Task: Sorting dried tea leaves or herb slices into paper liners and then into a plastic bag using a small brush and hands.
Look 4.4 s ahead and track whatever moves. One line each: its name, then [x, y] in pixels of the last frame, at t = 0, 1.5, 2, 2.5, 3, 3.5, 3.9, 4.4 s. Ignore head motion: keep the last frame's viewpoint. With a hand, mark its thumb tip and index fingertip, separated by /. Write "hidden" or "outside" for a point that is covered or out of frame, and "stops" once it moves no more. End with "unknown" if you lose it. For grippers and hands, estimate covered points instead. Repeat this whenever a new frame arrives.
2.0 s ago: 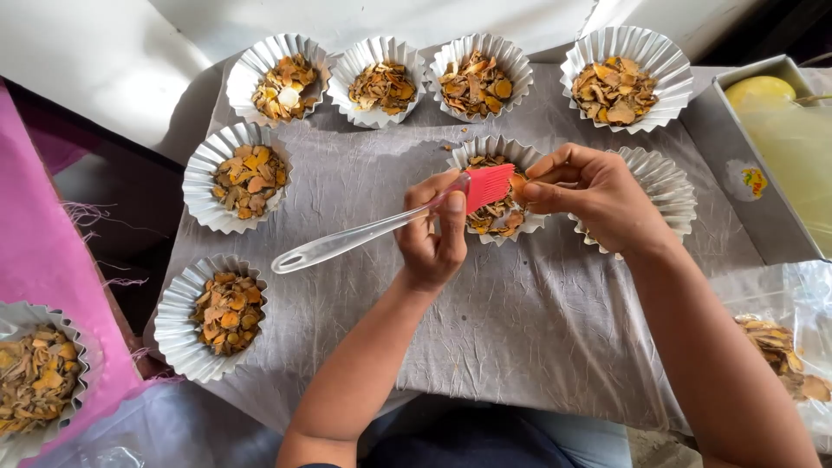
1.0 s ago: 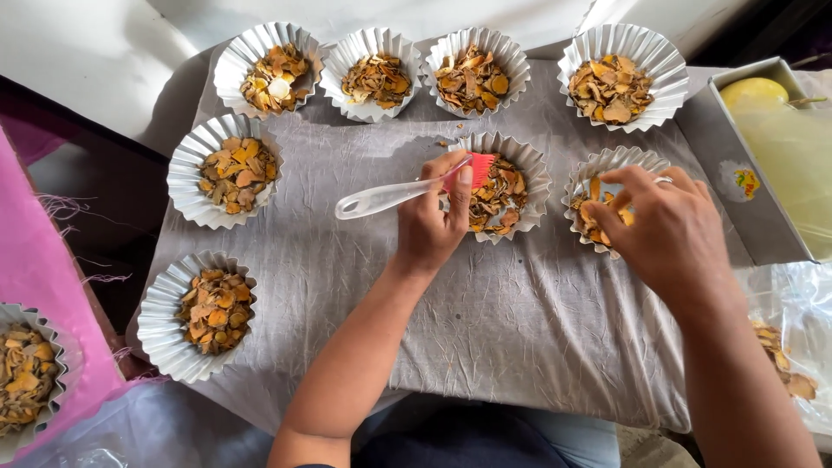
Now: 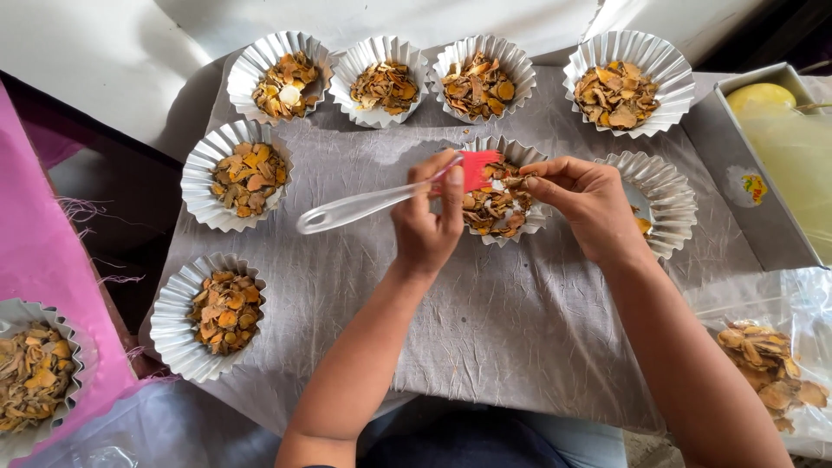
red silicone brush with clear handle: [400, 194] [406, 186] [403, 185] [406, 223] [429, 203] [418, 196] [419, 193] [426, 220]
dried orange-brown herb slice: hidden hidden hidden [524, 181] [541, 186] hidden hidden hidden
left hand: [457, 177]/[453, 157] [459, 168]/[454, 149] [455, 168]/[450, 151] [472, 200]/[466, 177] [484, 181]/[484, 165] [468, 176]/[463, 155] [466, 176]/[463, 154] [488, 197]/[489, 178]
right hand: [525, 182]/[526, 168] [495, 198]/[494, 190] [495, 207]/[502, 196] [522, 188]/[522, 186] [553, 193]/[551, 183] [532, 209]/[529, 193] [506, 203]/[508, 205] [523, 173]/[526, 157]

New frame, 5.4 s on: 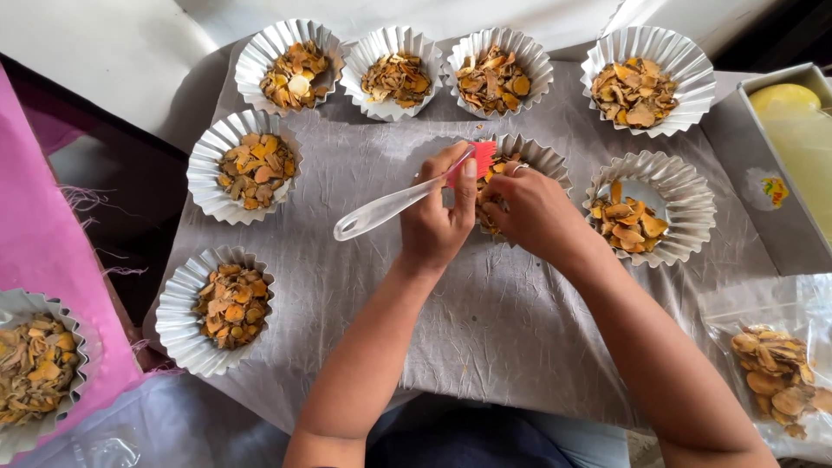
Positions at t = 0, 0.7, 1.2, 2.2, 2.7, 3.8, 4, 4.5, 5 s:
red silicone brush with clear handle: [416, 194] [411, 191] [422, 185] [411, 185] [439, 186] [407, 177] [410, 177] [408, 177] [422, 185]
dried orange-brown herb slice: hidden [533, 166] [640, 190] hidden hidden hidden hidden hidden hidden
left hand: [473, 167]/[466, 145] [472, 169]/[469, 148] [479, 172]/[474, 149] [477, 171]/[472, 150] [493, 175]/[489, 157] [469, 159]/[461, 139] [473, 160]/[466, 142] [468, 162]/[464, 144] [489, 174]/[485, 154]
right hand: [486, 208]/[487, 203] [539, 172]/[541, 168] [645, 206]/[648, 199] [518, 196]/[514, 183] [551, 168]/[549, 162] [491, 193]/[497, 188] [506, 193]/[506, 186] [511, 195]/[511, 180] [528, 183]/[526, 176]

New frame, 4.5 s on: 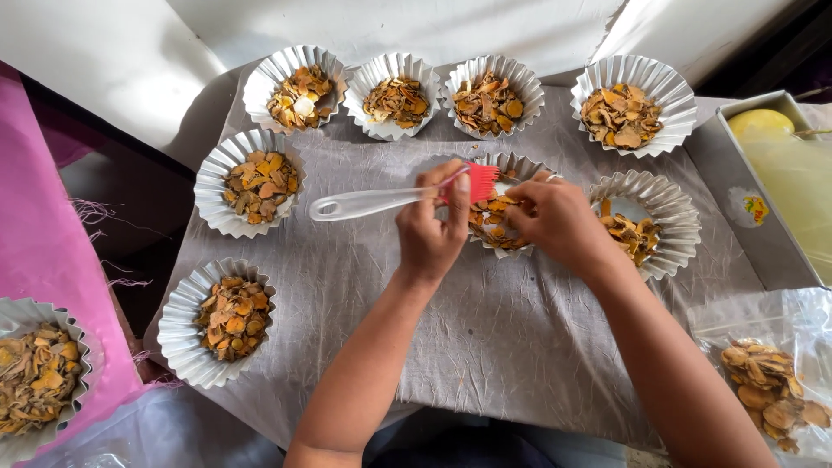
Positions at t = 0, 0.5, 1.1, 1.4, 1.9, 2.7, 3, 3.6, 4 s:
red silicone brush with clear handle: [406, 196] [419, 204] [423, 199] [426, 201] [424, 203] [413, 194] [403, 191] [439, 197] [425, 202]
dried orange-brown herb slice: hidden [521, 196] [613, 222] hidden hidden hidden hidden hidden hidden
left hand: [461, 184]/[458, 167] [481, 195]/[478, 176] [475, 192]/[471, 172] [480, 189]/[475, 171] [480, 186]/[475, 169] [468, 187]/[461, 167] [458, 175]/[452, 158] [483, 189]/[479, 172] [479, 193]/[473, 174]
right hand: [504, 215]/[505, 200] [519, 203]/[518, 197] [634, 230]/[623, 221] [544, 221]/[547, 201] [507, 204]/[511, 202] [577, 210]/[584, 188] [485, 212]/[491, 193] [519, 203]/[516, 192] [605, 222]/[629, 200]

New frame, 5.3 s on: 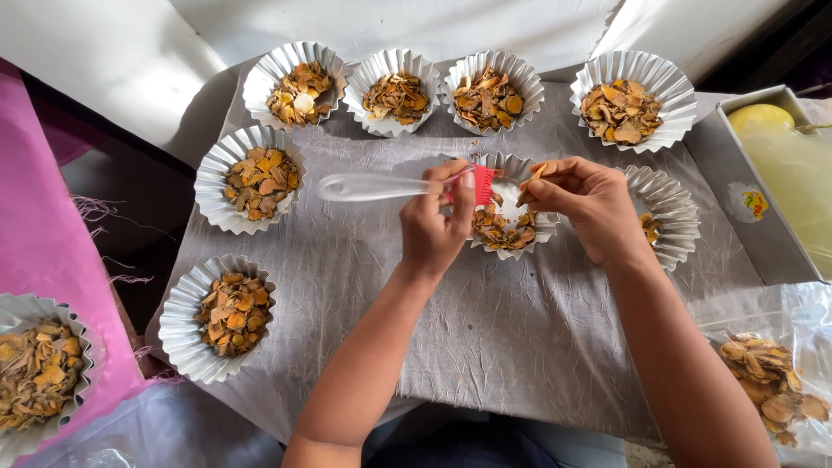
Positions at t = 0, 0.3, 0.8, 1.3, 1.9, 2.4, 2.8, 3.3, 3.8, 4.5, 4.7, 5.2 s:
red silicone brush with clear handle: [408, 187] [435, 191] [420, 187] [418, 186] [431, 198] [417, 192] [407, 189] [403, 194] [415, 193] [419, 175] [417, 172] [412, 170]
left hand: [470, 181]/[466, 165] [488, 192]/[485, 179] [475, 181]/[468, 165] [473, 178]/[466, 162] [487, 189]/[483, 174] [473, 184]/[468, 165] [464, 176]/[459, 161] [466, 182]/[460, 166] [475, 185]/[471, 170] [459, 166]/[452, 152] stops
right hand: [529, 184]/[534, 173] [539, 196]/[543, 181] [558, 208]/[560, 187] [503, 221]/[504, 213] [525, 198]/[523, 188] [617, 212]/[627, 205] [489, 242]/[495, 216] [514, 209]/[512, 197] [545, 206]/[548, 190] [487, 202]/[494, 171] [494, 205]/[489, 189] [487, 210]/[479, 197]

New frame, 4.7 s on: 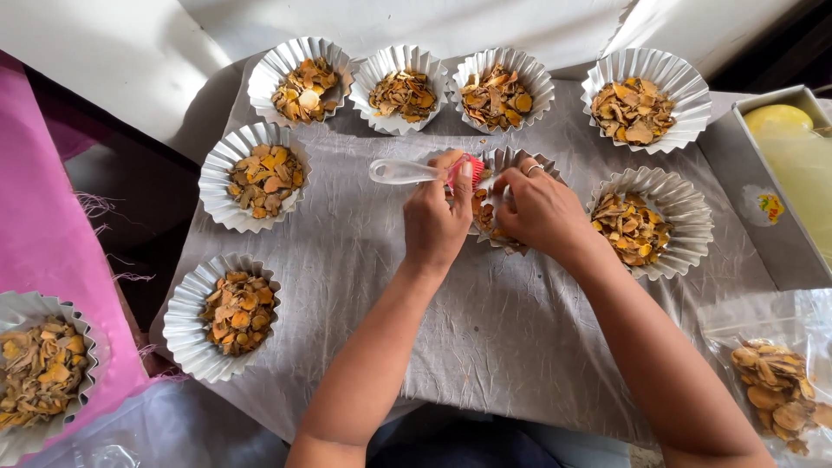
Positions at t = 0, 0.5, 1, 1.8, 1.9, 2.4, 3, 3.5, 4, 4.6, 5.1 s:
red silicone brush with clear handle: [426, 173] [421, 171] [418, 170] [444, 192] [448, 190] [438, 187] [437, 183] [436, 180] [431, 189] [463, 188] [519, 203]
dried orange-brown herb slice: hidden hidden hidden [548, 179] [566, 177] hidden hidden hidden hidden hidden hidden
dried orange-brown herb slice: hidden hidden hidden hidden hidden hidden [507, 219] [530, 183] [604, 178] hidden hidden
left hand: [468, 166]/[462, 151] [466, 166]/[457, 152] [463, 166]/[455, 152] [504, 190]/[498, 174] [504, 187]/[496, 172] [488, 184]/[485, 167] [487, 176]/[479, 160] [490, 179]/[485, 166] [487, 187]/[484, 168] [520, 196]/[517, 188] [555, 213]/[538, 219]
right hand: [503, 207]/[499, 190] [497, 211]/[488, 198] [490, 224]/[491, 214] [545, 185]/[552, 177] [565, 185]/[573, 174] [621, 204]/[628, 173] [508, 228]/[507, 218] [534, 185]/[532, 181] [607, 197]/[600, 180] [568, 220]/[560, 208] [564, 244]/[555, 241]

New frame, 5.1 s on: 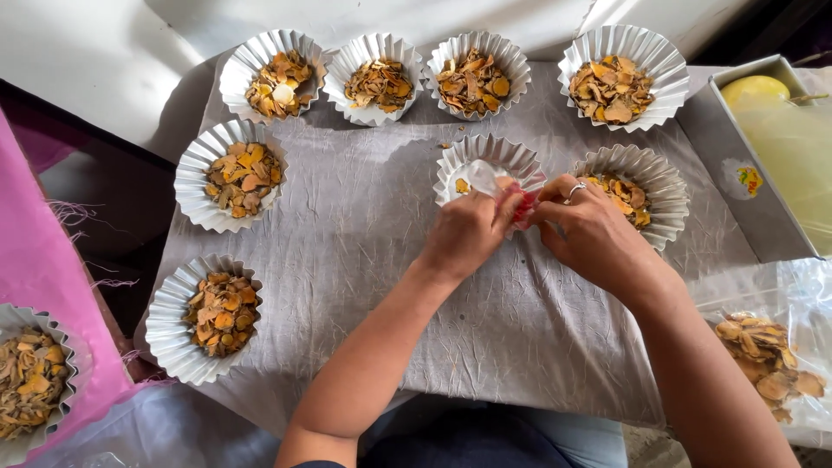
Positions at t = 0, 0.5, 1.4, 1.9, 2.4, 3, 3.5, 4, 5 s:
red silicone brush with clear handle: [495, 190] [461, 171] [390, 163] [406, 184] [450, 180] [380, 172] [367, 165] [400, 171] [382, 163]
left hand: [531, 198]/[515, 205] [499, 202]/[495, 199] [441, 153]/[435, 143] [465, 175]/[458, 161] [495, 190]/[494, 181] [432, 154]/[427, 141] [418, 150]/[416, 143] [450, 161]/[446, 153] [434, 152]/[431, 143]
right hand: [542, 229]/[534, 226] [543, 235]/[542, 233] [477, 206]/[474, 199] [506, 166]/[504, 156] [608, 194]/[610, 185] [463, 224]/[465, 184] [454, 211]/[457, 205] [503, 178]/[501, 171] [471, 210]/[473, 205]

